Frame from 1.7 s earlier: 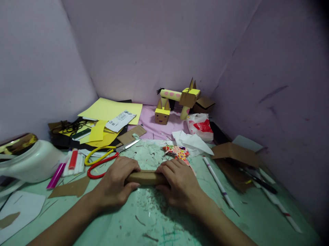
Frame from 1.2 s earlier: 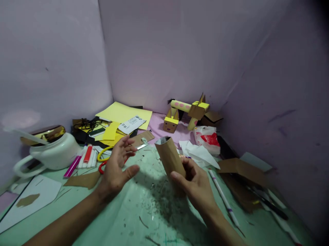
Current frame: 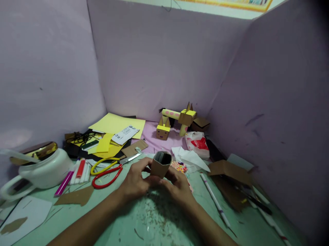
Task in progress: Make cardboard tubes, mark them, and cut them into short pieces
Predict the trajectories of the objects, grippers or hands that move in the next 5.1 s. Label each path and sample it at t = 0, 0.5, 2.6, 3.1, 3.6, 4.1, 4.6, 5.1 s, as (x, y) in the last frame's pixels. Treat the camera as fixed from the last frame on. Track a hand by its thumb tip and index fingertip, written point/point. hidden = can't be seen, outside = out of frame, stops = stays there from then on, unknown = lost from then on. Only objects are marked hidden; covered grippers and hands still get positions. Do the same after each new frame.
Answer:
brown cardboard tube: (159, 169) (155, 169) (156, 195) (157, 170) (155, 175) (157, 174) (158, 174) (152, 206)
left hand: (159, 177)/(159, 167) (156, 174)/(157, 169) (153, 177)/(145, 190) (139, 157)/(137, 159) (135, 175)/(134, 161) (137, 174)/(136, 164) (133, 165)/(137, 161) (131, 181)/(136, 188)
right hand: (157, 180)/(154, 173) (155, 180)/(152, 172) (159, 224)/(159, 215) (172, 173)/(172, 158) (178, 177)/(175, 172) (179, 174)/(175, 171) (180, 174)/(180, 173) (160, 243)/(153, 207)

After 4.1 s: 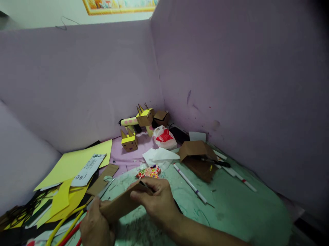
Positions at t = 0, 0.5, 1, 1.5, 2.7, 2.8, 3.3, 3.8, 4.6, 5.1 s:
brown cardboard tube: (123, 203) (120, 204) outside (126, 245) outside (134, 245) (131, 244) (129, 239) (119, 229) (128, 207)
left hand: (110, 213)/(104, 202) (95, 210)/(97, 202) (83, 242)/(96, 242) (110, 242)/(114, 239) outside outside outside outside/(105, 239) (116, 221)/(134, 209) (133, 229)/(136, 222)
right hand: (132, 197)/(129, 194) (136, 193)/(139, 190) outside outside/(133, 231) (142, 237)/outside (140, 234)/outside (147, 229)/(148, 239) (152, 218)/(154, 228) (120, 218)/(118, 186) (120, 208)/(124, 190)

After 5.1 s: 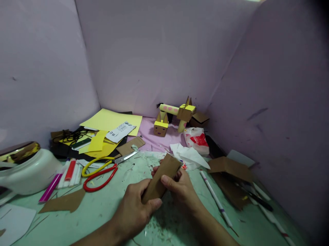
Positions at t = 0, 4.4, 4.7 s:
brown cardboard tube: (160, 180) (151, 198) (165, 187)
right hand: (162, 179)/(161, 165) (153, 198)/(144, 171) (148, 201)/(149, 182)

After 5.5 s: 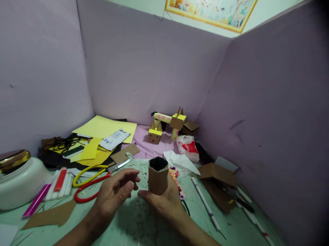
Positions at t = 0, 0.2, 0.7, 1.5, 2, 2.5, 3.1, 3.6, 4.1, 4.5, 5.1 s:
brown cardboard tube: (158, 180) (148, 185) (146, 196) (166, 214) (166, 205) (156, 192) (159, 194) (159, 195) (155, 189) (161, 192) (159, 185)
left hand: (134, 180)/(138, 174) (136, 189)/(133, 161) (136, 188)/(142, 193) (151, 207)/(162, 222) (164, 214)/(164, 181) (158, 212)/(159, 194) (162, 206)/(161, 197) (165, 197)/(157, 212) (165, 197)/(160, 195) (168, 206)/(160, 179) (159, 202)/(163, 186)
right hand: (137, 195)/(148, 176) (127, 216)/(145, 176) (147, 209)/(153, 172) (182, 213)/(180, 223) (179, 202)/(181, 207) (219, 155)/(209, 156) (157, 195)/(154, 171) (155, 189)/(152, 180) (150, 211)/(146, 168) (153, 238)/(150, 176) (157, 186)/(154, 181)

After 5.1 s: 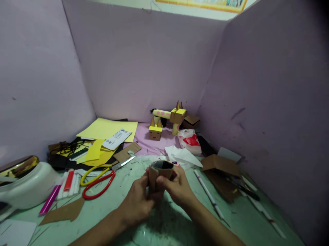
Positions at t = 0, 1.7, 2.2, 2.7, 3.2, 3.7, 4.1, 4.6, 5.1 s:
brown cardboard tube: (159, 180) hidden (146, 193) stops
right hand: (154, 181)/(154, 176) (203, 200)/(201, 198) (203, 209)/(200, 200) (157, 222)/(146, 175) (157, 221)/(147, 181) (157, 223)/(148, 188) (157, 221)/(149, 189) (154, 222)/(147, 186) (153, 222)/(146, 188)

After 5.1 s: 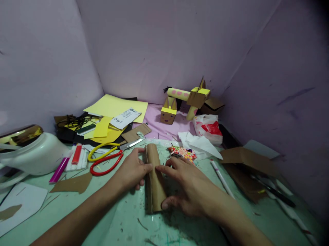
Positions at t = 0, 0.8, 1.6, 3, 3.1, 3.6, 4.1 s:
brown cardboard tube: (155, 178) (156, 180) (156, 180) (156, 178) (155, 178) (157, 161) (158, 158)
left hand: (150, 165)/(147, 152) (153, 165)/(149, 153) (156, 165)/(149, 154) (152, 166)/(149, 154) (152, 166)/(149, 154) (157, 163)/(149, 138) (162, 160)/(153, 149)
right hand: (162, 208)/(155, 172) (164, 160)/(158, 144) (158, 164)/(151, 148) (165, 168)/(161, 169) (158, 174)/(157, 176) (159, 173)/(159, 156) (159, 175)/(158, 149)

